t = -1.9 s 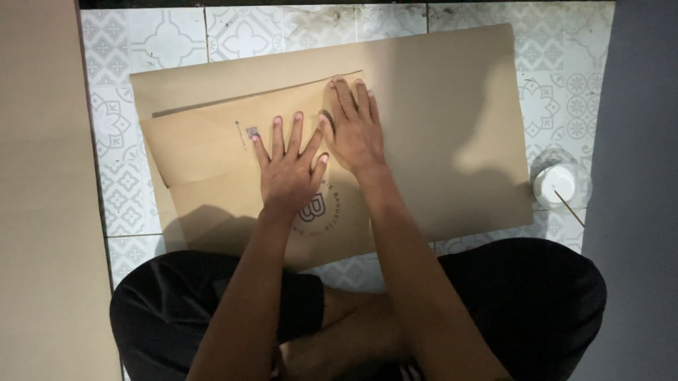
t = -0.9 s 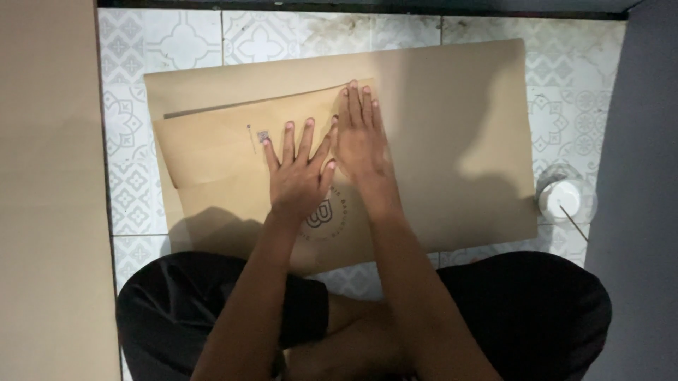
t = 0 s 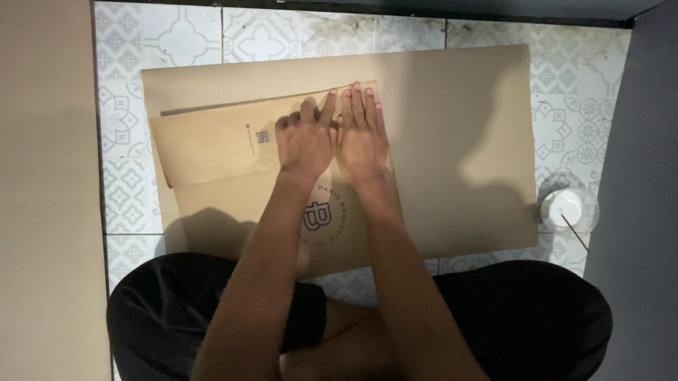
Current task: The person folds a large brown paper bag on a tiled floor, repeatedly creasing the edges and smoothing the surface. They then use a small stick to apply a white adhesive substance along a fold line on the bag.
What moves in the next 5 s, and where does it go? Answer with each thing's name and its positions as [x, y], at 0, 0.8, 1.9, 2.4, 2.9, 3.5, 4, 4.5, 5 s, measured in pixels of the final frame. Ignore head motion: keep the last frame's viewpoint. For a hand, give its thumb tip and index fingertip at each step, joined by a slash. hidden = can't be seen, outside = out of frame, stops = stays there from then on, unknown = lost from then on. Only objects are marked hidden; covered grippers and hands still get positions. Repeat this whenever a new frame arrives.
brown paper bag with logo: [278, 185] [283, 184] [278, 178] [277, 177] [292, 161] [296, 160] [295, 180] [288, 183] [289, 186]
left hand: [333, 125]/[335, 94] [232, 127]/[217, 103] [302, 149]/[289, 95] [292, 127]/[284, 121] [270, 37]/[259, 13] [215, 60]/[223, 54] [238, 108]/[264, 79] [305, 166]/[299, 124] [298, 157]/[292, 117]
right hand: [336, 124]/[347, 91] [341, 120]/[347, 91] [340, 144]/[336, 96] [406, 104]/[418, 89] [296, 140]/[301, 107] [295, 134]/[307, 103] [322, 125]/[339, 104] [415, 106]/[406, 104] [292, 141]/[298, 115]

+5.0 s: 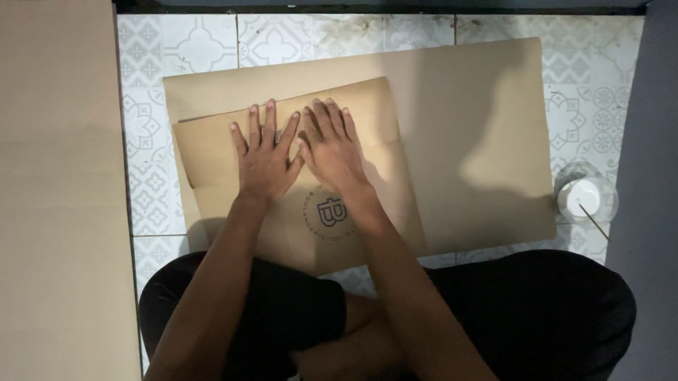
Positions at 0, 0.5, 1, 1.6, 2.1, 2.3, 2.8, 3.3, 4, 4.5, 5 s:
brown paper bag with logo: [297, 182] [297, 183] [294, 181] [297, 179] [324, 169] [362, 154] [386, 145] [388, 144] [374, 143] [376, 138] [377, 137]
left hand: [304, 153]/[297, 114] [300, 151]/[286, 111] [311, 152]/[277, 103] [274, 135]/[253, 101] [251, 125]/[240, 120] [274, 137]/[272, 137] [294, 169]/[277, 155] [323, 216]/[309, 172] [322, 223]/[308, 180] [279, 199]/[249, 185] [274, 211]/[242, 190]
right hand: [297, 137]/[303, 112] [275, 143]/[286, 110] [328, 118]/[345, 89] [361, 107]/[386, 79] [333, 154]/[339, 118] [365, 137]/[364, 106] [333, 142]/[323, 123] [318, 158]/[302, 134] [308, 159]/[297, 128] stops

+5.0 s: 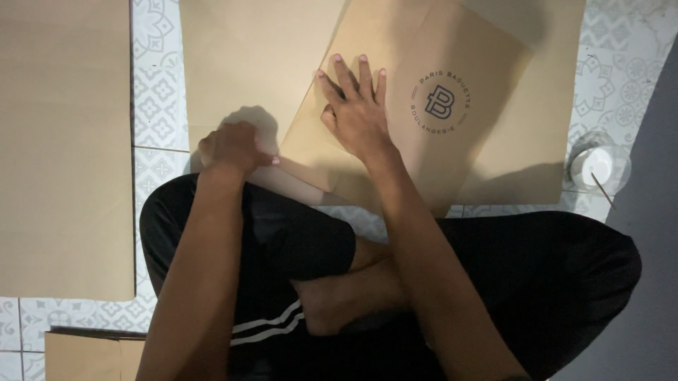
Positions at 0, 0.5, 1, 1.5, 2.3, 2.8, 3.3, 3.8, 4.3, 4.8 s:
left hand: [281, 162]/[248, 137] [332, 126]/[330, 82] [340, 136]/[322, 89] [342, 139]/[324, 90] [342, 138]/[323, 92] [339, 139]/[327, 87] [349, 149]/[344, 100] [286, 131]/[278, 114] [306, 122]/[298, 88] [369, 137]/[370, 103]
right hand: [329, 109]/[320, 74] [333, 111]/[325, 81] [326, 100]/[335, 71] [337, 72]/[347, 38] [359, 10]/outside [387, 98]/[396, 80] [382, 106]/[399, 76] [390, 108]/[399, 75] [375, 129]/[402, 78] [377, 133]/[399, 84]

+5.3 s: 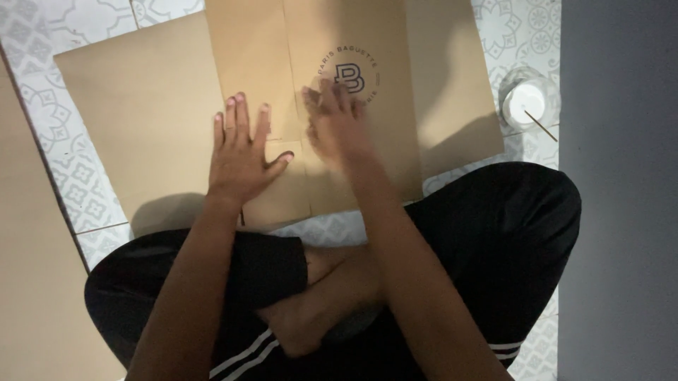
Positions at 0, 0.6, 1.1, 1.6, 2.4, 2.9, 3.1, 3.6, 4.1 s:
brown paper bag with logo: [320, 104] [311, 102] [306, 110] [311, 114] [311, 109] [313, 105] [311, 98] [316, 89] [320, 98]
left hand: [292, 155]/[266, 105] [249, 135]/[226, 102] [227, 123]/[190, 90] [233, 117]/[185, 87] [239, 113]/[191, 83] [238, 111]/[190, 79] [237, 112]/[188, 80] [242, 118]/[191, 80] [229, 104]/[177, 70]
right hand: [310, 126]/[303, 90] [296, 139]/[290, 98] [266, 163]/[240, 142] [265, 202]/[240, 171] [265, 207]/[244, 185] [276, 218]/[246, 208] [276, 222]/[255, 201] [253, 193]/[235, 166] [248, 197]/[239, 170]

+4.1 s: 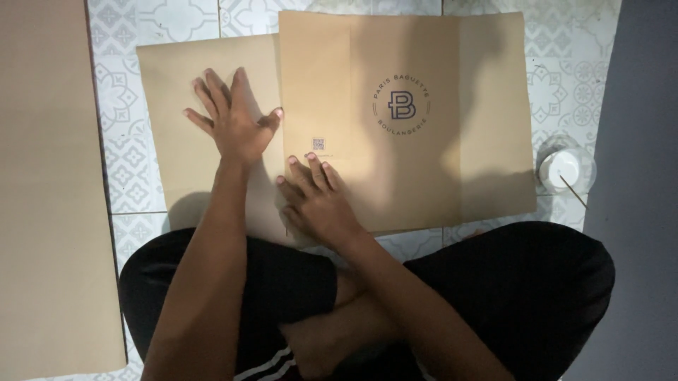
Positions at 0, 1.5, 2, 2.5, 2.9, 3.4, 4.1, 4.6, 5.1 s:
brown paper bag with logo: [371, 125] [370, 136] [367, 126] [368, 105] [365, 102] [366, 102] [331, 96] [333, 95] [317, 114]
left hand: [280, 113]/[238, 72] [282, 21]/outside [274, 104]/[244, 68] [316, 160]/[304, 122] [350, 128]/[326, 98] [312, 112]/[298, 87] [215, 139]/[186, 97] [324, 166]/[322, 125] [326, 191]/[338, 149]
right hand: [283, 207]/[280, 179] [285, 215]/[281, 184] [292, 200]/[287, 178] [360, 154]/[369, 146] [362, 167]/[352, 140] [355, 169]/[346, 141] [320, 184]/[332, 141] [330, 176]/[342, 146] [595, 189]/[626, 174]

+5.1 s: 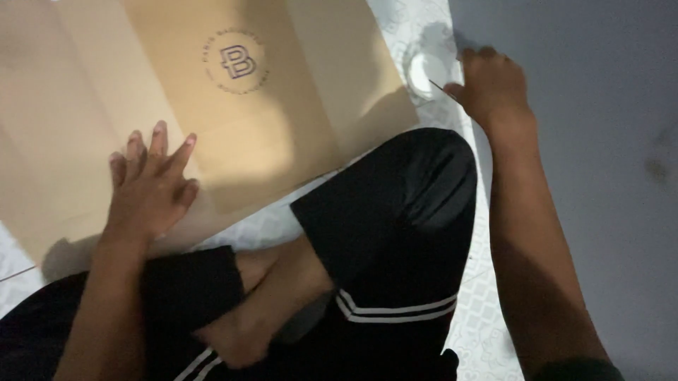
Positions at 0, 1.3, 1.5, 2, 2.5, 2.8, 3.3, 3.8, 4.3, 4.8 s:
thin glue stick: [443, 90] [455, 80] [449, 86] [457, 82] [456, 78] [451, 87] [458, 81] [489, 41] [336, 83] [199, 122]
left hand: [196, 187]/[191, 140] [200, 195]/[187, 147] [200, 194]/[186, 146] [199, 193]/[187, 147] [194, 196]/[182, 147] [198, 195]/[183, 147] [194, 194]/[182, 147] [203, 179]/[186, 132] [208, 182]/[176, 125] [209, 181]/[171, 124]
right hand: [447, 89]/[465, 66] [462, 84]/[459, 86] [455, 90]/[451, 89] [462, 85]/[456, 89] [466, 85]/[459, 86] [460, 93]/[452, 95] [468, 88]/[463, 96] [515, 62]/[520, 62] [262, 47]/[262, 55] [241, 106]/[237, 114]

